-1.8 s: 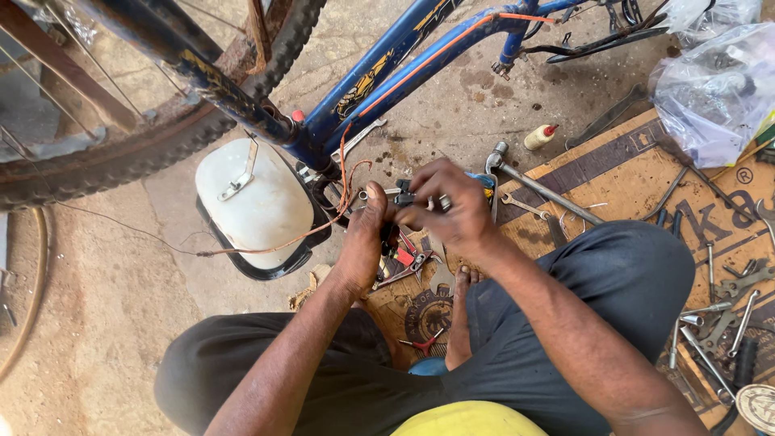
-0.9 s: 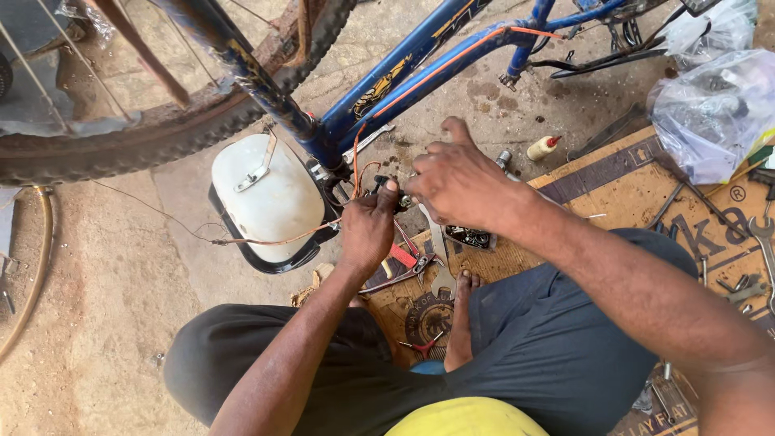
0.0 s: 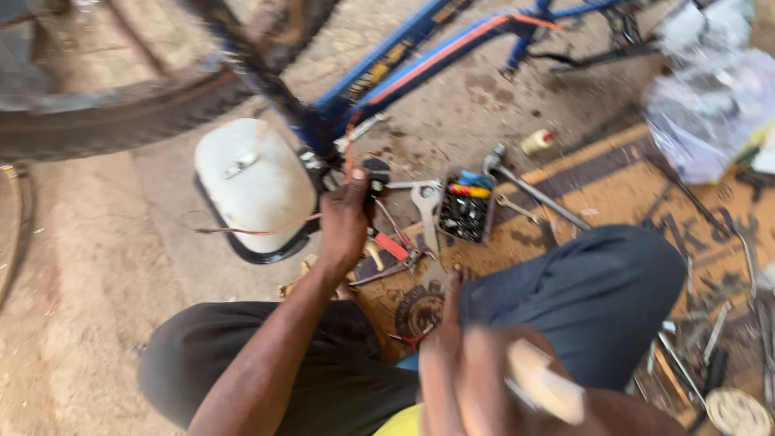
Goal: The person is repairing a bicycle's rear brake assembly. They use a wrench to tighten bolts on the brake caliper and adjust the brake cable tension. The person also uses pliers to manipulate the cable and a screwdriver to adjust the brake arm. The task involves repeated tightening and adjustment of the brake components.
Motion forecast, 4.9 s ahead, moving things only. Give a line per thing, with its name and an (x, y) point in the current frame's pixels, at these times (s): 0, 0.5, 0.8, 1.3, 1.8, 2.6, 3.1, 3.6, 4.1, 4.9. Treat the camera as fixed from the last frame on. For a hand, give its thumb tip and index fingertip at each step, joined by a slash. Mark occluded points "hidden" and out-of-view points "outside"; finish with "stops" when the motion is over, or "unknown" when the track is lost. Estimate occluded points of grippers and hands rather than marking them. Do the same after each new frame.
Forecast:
black brake caliper: (372, 184) (366, 184) (371, 189) (372, 185) (386, 190) (384, 193) (389, 192) (382, 185) (377, 190) (381, 204)
small silver wrench: (523, 390) hidden hidden hidden (416, 202) (395, 209) (411, 189) (406, 194) (398, 197) (401, 207)
left hand: (359, 167)/(379, 203) (348, 167)/(379, 197) (357, 169)/(377, 204) (363, 169)/(374, 208) (369, 170)/(388, 201) (377, 179)/(386, 213) (377, 182)/(385, 212) (381, 182)/(385, 210) (367, 177)/(378, 206) (380, 184)/(382, 214)
right hand: (470, 405)/(447, 386) outside/(533, 435) outside/(557, 426) (571, 394)/(548, 360) (429, 208)/(424, 196) (397, 218)/(391, 226) (426, 192)/(414, 183) (425, 193)/(406, 185) (396, 200)/(394, 202) (397, 209)/(403, 207)

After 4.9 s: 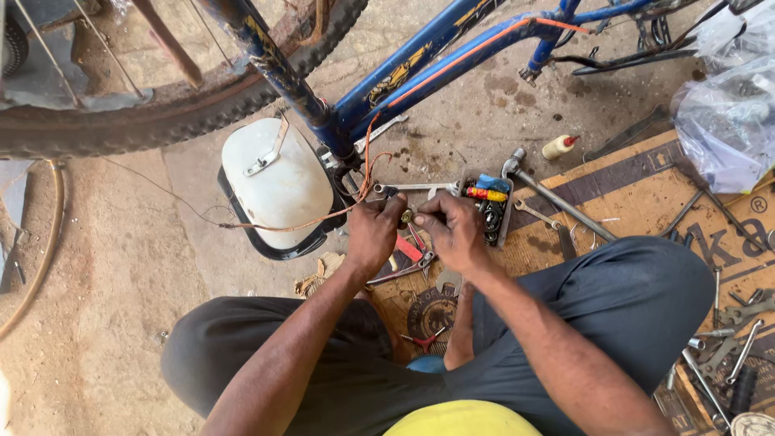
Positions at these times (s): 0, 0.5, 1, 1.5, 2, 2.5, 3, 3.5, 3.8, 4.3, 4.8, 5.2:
black brake caliper: (401, 213) (390, 213) (406, 213) (408, 203) (396, 201) (365, 207) (246, 178) (230, 177) (223, 184) (257, 185) (262, 184) (272, 211)
small silver wrench: (420, 217) (475, 185) (459, 211) (471, 208) (466, 203) (446, 207) (438, 211) (433, 214) hidden hidden hidden (422, 212)
left hand: (401, 194)/(402, 223) (358, 162)/(378, 207) (340, 159)/(386, 175) (372, 174)/(385, 151) (361, 185)/(367, 169) (358, 197)/(362, 184) (247, 174)/(245, 161) (203, 145)/(211, 150) (199, 148)/(208, 156) (232, 146)/(240, 143) (247, 187)/(232, 153) (240, 195)/(248, 193)
right hand: (417, 218)/(422, 217) (450, 183)/(444, 184) (429, 209)/(426, 209) (439, 204)/(436, 200) (429, 197)/(425, 198) (419, 201)/(404, 199) (408, 213)/(397, 217) (404, 220)/(395, 223) (407, 223)/(403, 223) (277, 222)/(271, 189) (277, 217)/(279, 194) (277, 243)/(293, 238)

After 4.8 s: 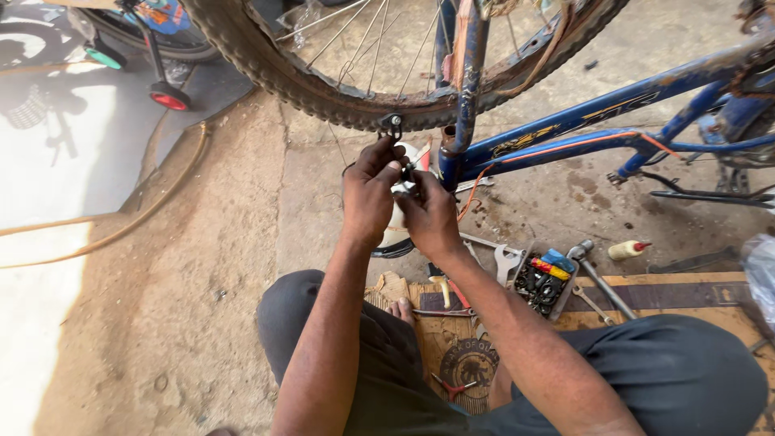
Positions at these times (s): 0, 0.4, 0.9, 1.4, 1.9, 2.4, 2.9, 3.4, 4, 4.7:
black brake caliper: (401, 167) (394, 190) (383, 196) (372, 189) (388, 167) (395, 161) (391, 166) (396, 165) (428, 156) (439, 152)
bicycle wheel with knobby tire: (400, 36) (400, 36) (400, 36) (400, 36) (400, 36) (418, 5) outside (424, 10) (414, 19) (385, 21)
left hand: (394, 164)/(392, 138) (375, 172)/(374, 175) (366, 196)/(367, 195) (366, 176)/(359, 181) (401, 139)/(382, 160) (388, 91)/(383, 62) (384, 96)/(383, 72) (397, 129)/(390, 74) (425, 114)/(410, 86) (426, 94)/(414, 89)
right hand: (399, 195)/(405, 181) (397, 210)/(405, 214) (418, 192)/(413, 206) (389, 201)/(379, 198) (411, 164)/(385, 161) (414, 137)/(392, 159) (391, 149)/(384, 162) (394, 154)/(385, 166) (424, 143)/(417, 160) (432, 135)/(422, 147)

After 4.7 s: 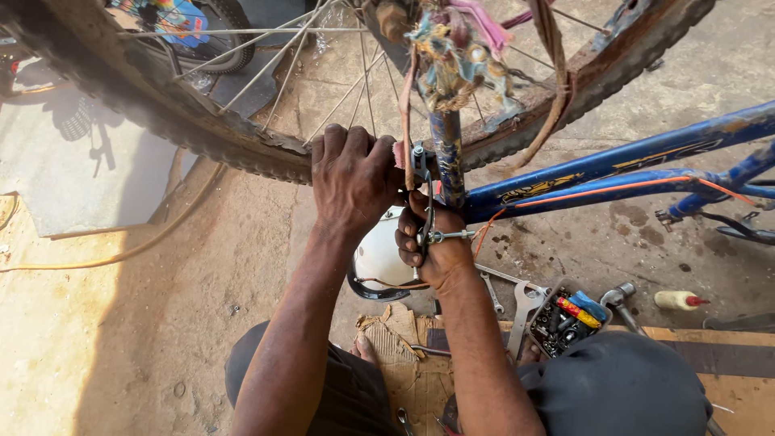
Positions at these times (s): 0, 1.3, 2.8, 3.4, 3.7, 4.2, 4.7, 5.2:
black brake caliper: (424, 211) (400, 214) (362, 247) (370, 230) (416, 238) (449, 234) (373, 237) (384, 236)
small silver wrench: (492, 293) (492, 293) (492, 293) (492, 293) (492, 293) (492, 293) (492, 285) (492, 276)
bicycle wheel with knobby tire: (363, 58) (382, 42) (378, 95) stops
left hand: (403, 151)/(390, 145) (409, 197)/(378, 144) (344, 232)/(351, 239) (382, 237)/(385, 204) (434, 253)/(409, 188) (494, 270)/(463, 195) (405, 240)/(392, 201) (404, 239)/(407, 197)
right hand: (415, 192)/(406, 204) (395, 194)/(388, 186) (388, 229)/(375, 228) (375, 265)/(385, 249) (450, 270)/(445, 256) (504, 301)/(498, 295) (492, 298)/(502, 289) (499, 288)/(492, 270)

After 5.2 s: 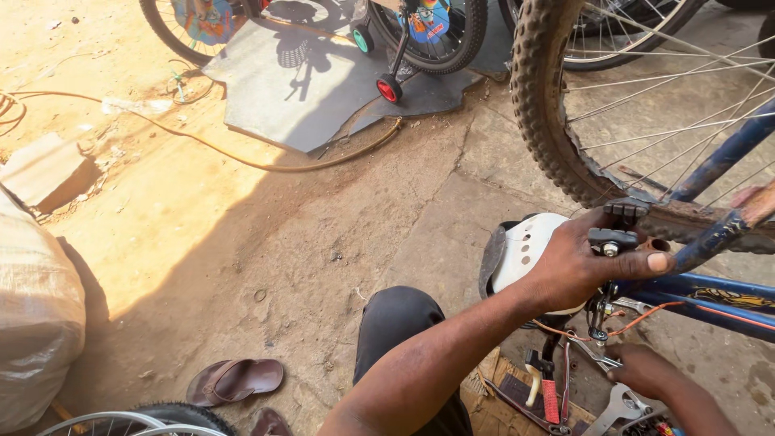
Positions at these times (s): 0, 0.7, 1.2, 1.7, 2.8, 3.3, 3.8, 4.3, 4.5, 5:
black brake caliper: (609, 254) (652, 296) (637, 307) (655, 273) (642, 272) (636, 264) (640, 270) (643, 273) (640, 271) (636, 270)
small silver wrench: (596, 355) (653, 359) (602, 359) (685, 320) (656, 327) (654, 333) (716, 352) (665, 326) (667, 328) (684, 347)
left hand: (667, 266)/(638, 233) (698, 309)/(697, 271) (677, 338)/(679, 289) (684, 296)/(635, 226) (709, 294)/(653, 214) (704, 275)/(637, 226) (703, 282)/(653, 276) (708, 285)/(649, 272) (701, 282)/(646, 270) (707, 284)/(637, 264)
right hand: (600, 370)/(598, 349) (675, 376)/(636, 372) (615, 376)/(606, 373) (658, 328)/(660, 317) (659, 348)/(665, 309) (643, 351)/(648, 306) (697, 358)/(687, 345) (652, 337)/(639, 341) (656, 337)/(636, 333) (673, 352)/(669, 331)

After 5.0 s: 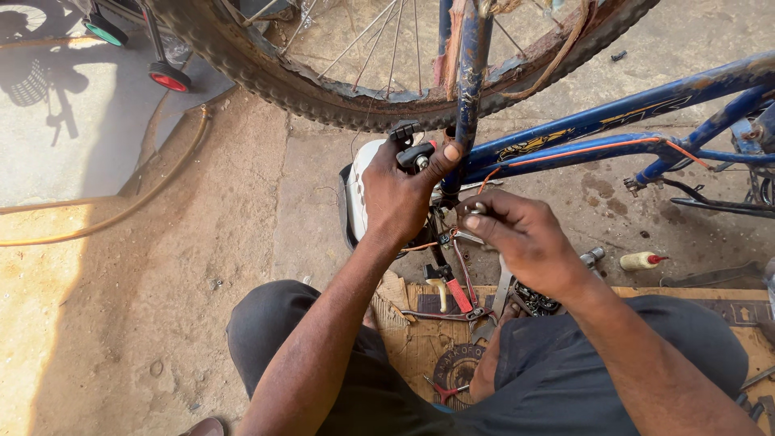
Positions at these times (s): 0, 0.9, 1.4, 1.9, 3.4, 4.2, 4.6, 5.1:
black brake caliper: (419, 166) (432, 168) (422, 161) (410, 159) (446, 205) (417, 184) (417, 186) (449, 203)
small silver wrench: (477, 210) (475, 212) (459, 215) (447, 211) (491, 182) (481, 215) (457, 238) (472, 261)
left hand: (461, 151)/(425, 158) (473, 161)/(400, 131) (456, 157)/(386, 118) (450, 145)/(409, 138) (468, 189)/(476, 213) (457, 174)/(415, 174) (444, 165)/(437, 186) (490, 214)/(405, 142)
right hand: (471, 219)/(464, 203) (488, 216)/(481, 202) (476, 235)/(459, 205) (450, 227)/(438, 199) (466, 237)/(442, 235) (496, 239)/(482, 206) (472, 252)/(462, 222) (469, 271)/(479, 275)

